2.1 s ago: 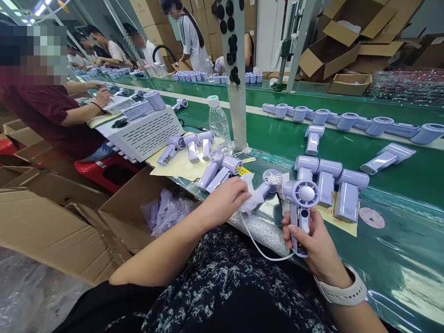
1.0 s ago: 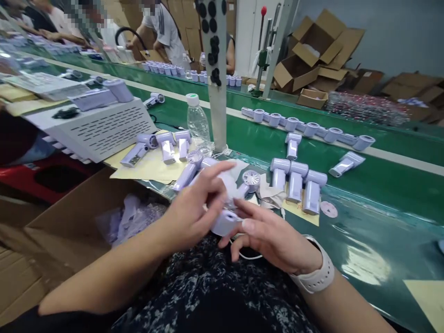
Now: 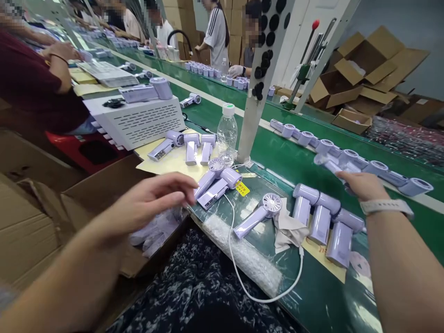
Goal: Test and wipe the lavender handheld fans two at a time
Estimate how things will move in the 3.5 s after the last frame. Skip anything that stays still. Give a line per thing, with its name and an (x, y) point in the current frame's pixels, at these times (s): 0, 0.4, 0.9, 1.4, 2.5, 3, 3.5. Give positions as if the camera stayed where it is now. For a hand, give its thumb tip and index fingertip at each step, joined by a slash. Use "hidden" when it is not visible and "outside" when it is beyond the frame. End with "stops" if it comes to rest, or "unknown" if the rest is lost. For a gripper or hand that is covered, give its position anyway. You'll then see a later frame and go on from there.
lavender handheld fan: (311, 220) (284, 214) (268, 213) (261, 212) (244, 215) (275, 243) (265, 234)
lavender handheld fan: (332, 166) (317, 222) (317, 237) (300, 231) (281, 222) (317, 249) (335, 263)
white charging cable: (255, 299) (255, 299) (256, 324) (255, 324) (255, 320) (259, 303) (259, 303)
left hand: (194, 191)/(200, 188) (283, 209)/(292, 221) (273, 223)/(271, 211) (240, 201)/(267, 220) (221, 209)/(258, 227) (272, 269)/(286, 252) (230, 176)/(229, 164)
right hand: (333, 163)/(335, 178) (284, 257)/(287, 233) (277, 276)/(272, 275) (272, 265)/(263, 286) (279, 274)/(273, 295) (295, 264)/(292, 233) (327, 250)/(329, 234)

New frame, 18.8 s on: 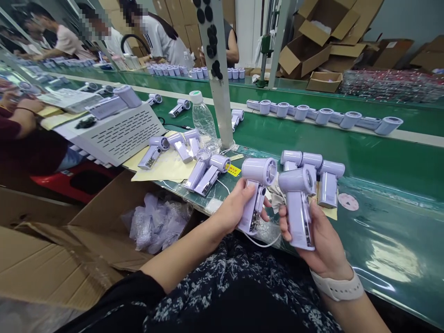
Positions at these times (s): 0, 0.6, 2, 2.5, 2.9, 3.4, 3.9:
lavender handheld fan: (255, 190) (256, 197) (268, 247) (233, 200) (242, 189) (270, 231) (256, 214)
lavender handheld fan: (298, 203) (301, 205) hidden hidden hidden (323, 238) hidden
left hand: (260, 186)/(258, 186) (277, 217)/(271, 199) (277, 234)/(273, 233) (232, 157)/(221, 136) (255, 211)/(230, 142) (273, 249)/(268, 210) (269, 255)/(260, 193)

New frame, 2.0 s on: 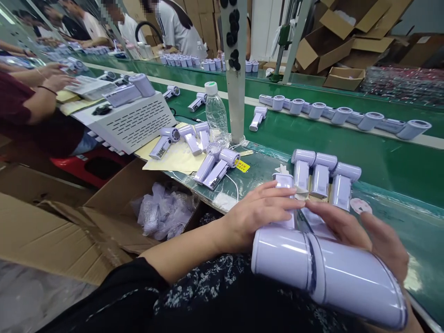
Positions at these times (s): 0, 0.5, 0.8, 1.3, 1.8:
lavender handheld fan: (281, 245) (248, 195) (260, 185) (284, 229) (269, 211)
left hand: (291, 233)/(287, 232) (254, 150)/(238, 129) (273, 208)/(250, 135) (284, 248)/(286, 208) (280, 253)/(276, 191)

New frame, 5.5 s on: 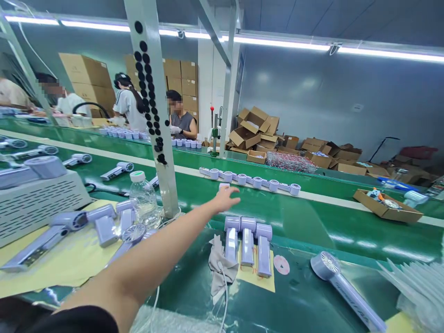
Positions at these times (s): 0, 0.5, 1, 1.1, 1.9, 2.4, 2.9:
lavender handheld fan: (224, 188) (221, 190) (187, 288) (201, 293) (150, 262) (150, 275) (146, 276)
lavender handheld fan: (264, 248) (266, 234) (256, 238) (231, 249) (139, 265) (86, 300) (101, 295)
white charging cable: (223, 319) (223, 319) (223, 319) (223, 319) outside outside outside
left hand: (241, 181)/(239, 179) (223, 190)/(224, 186) (174, 286)/(192, 298) (193, 281)/(208, 285) (120, 263)/(169, 254) (117, 278)/(174, 277) (118, 267)/(166, 277)

